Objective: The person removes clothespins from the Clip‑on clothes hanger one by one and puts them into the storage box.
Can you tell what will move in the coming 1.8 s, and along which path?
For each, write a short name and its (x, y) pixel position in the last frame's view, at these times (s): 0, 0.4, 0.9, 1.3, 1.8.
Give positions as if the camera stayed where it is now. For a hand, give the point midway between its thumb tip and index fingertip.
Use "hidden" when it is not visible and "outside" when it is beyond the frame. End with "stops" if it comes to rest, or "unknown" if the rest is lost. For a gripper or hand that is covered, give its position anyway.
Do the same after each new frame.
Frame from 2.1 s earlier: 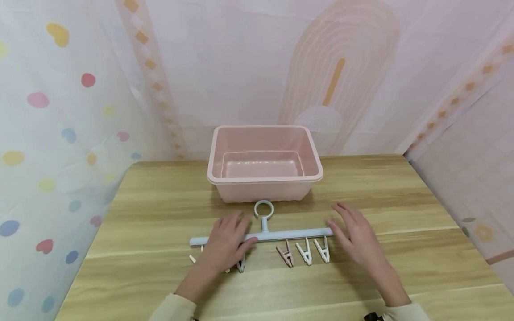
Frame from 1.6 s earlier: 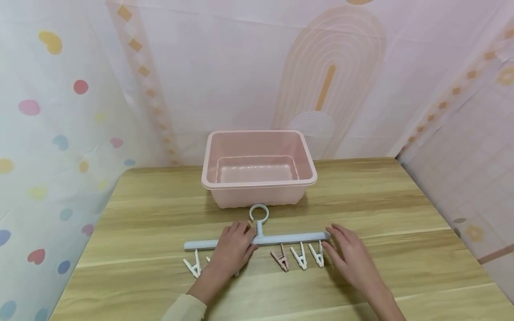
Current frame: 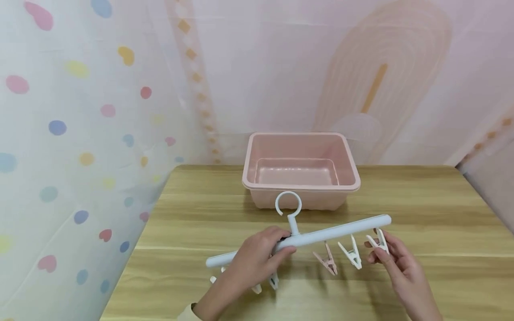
white clothespin: (381, 245) (385, 245) (395, 245) (401, 244) (395, 239)
right hand: (361, 240) (370, 239) (380, 238) (382, 232) (381, 229)

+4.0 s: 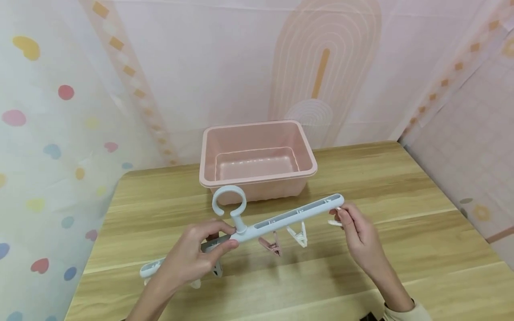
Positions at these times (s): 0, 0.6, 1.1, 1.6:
white clothespin: (337, 219) (345, 211) (343, 218) (351, 190)
right hand: (322, 211) (330, 207) (325, 208) (330, 190)

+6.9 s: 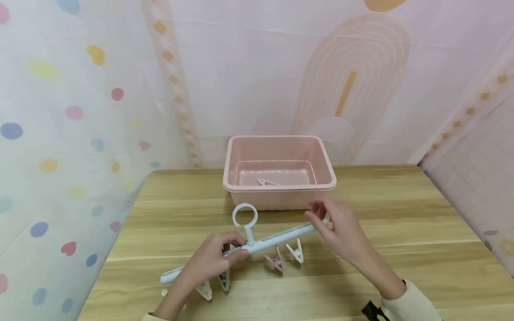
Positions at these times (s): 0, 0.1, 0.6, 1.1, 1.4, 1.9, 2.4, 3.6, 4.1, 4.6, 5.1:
white clothespin: (297, 253) (297, 253) (298, 252) (300, 256) (304, 252) (314, 241) (312, 243) (315, 251) (315, 251) (310, 247) (319, 238)
right hand: (297, 209) (302, 218) (306, 234) (288, 248) (288, 253) (298, 241) (294, 242) (297, 246) (299, 250) (295, 247) (300, 236)

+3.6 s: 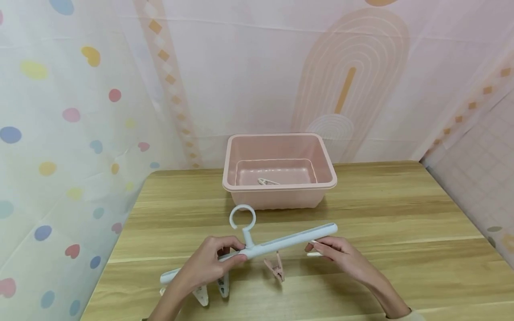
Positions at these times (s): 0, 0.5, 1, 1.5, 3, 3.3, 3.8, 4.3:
white clothespin: (316, 250) (315, 250) (311, 246) (320, 237) (321, 236) (323, 231) (326, 221) (319, 213)
pink clothespin: (277, 270) (281, 267) (283, 262) (285, 263) (285, 256) (283, 257) stops
left hand: (237, 255) (238, 254) (240, 252) stops
right hand: (298, 245) (300, 249) (296, 245) (301, 235) (305, 236) (308, 230) (308, 218) (308, 208)

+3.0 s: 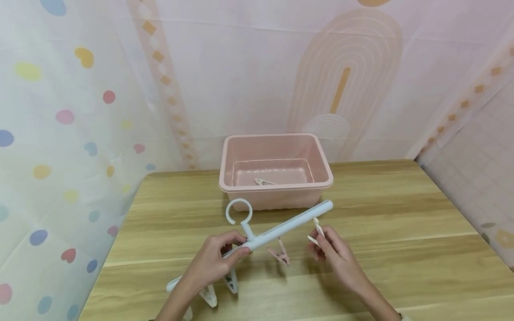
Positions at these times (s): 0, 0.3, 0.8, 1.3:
white clothespin: (318, 235) (320, 231) (322, 220) (316, 213)
right hand: (302, 236) (305, 230) (305, 218) (305, 208)

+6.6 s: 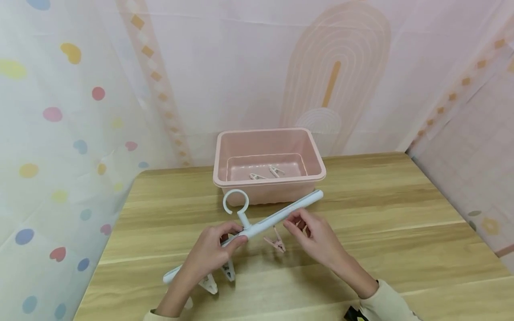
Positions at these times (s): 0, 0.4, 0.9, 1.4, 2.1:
pink clothespin: (278, 243) (279, 235) (284, 235) (288, 223) (284, 224)
right hand: (273, 222) (265, 234) (272, 241) (276, 227) (271, 230)

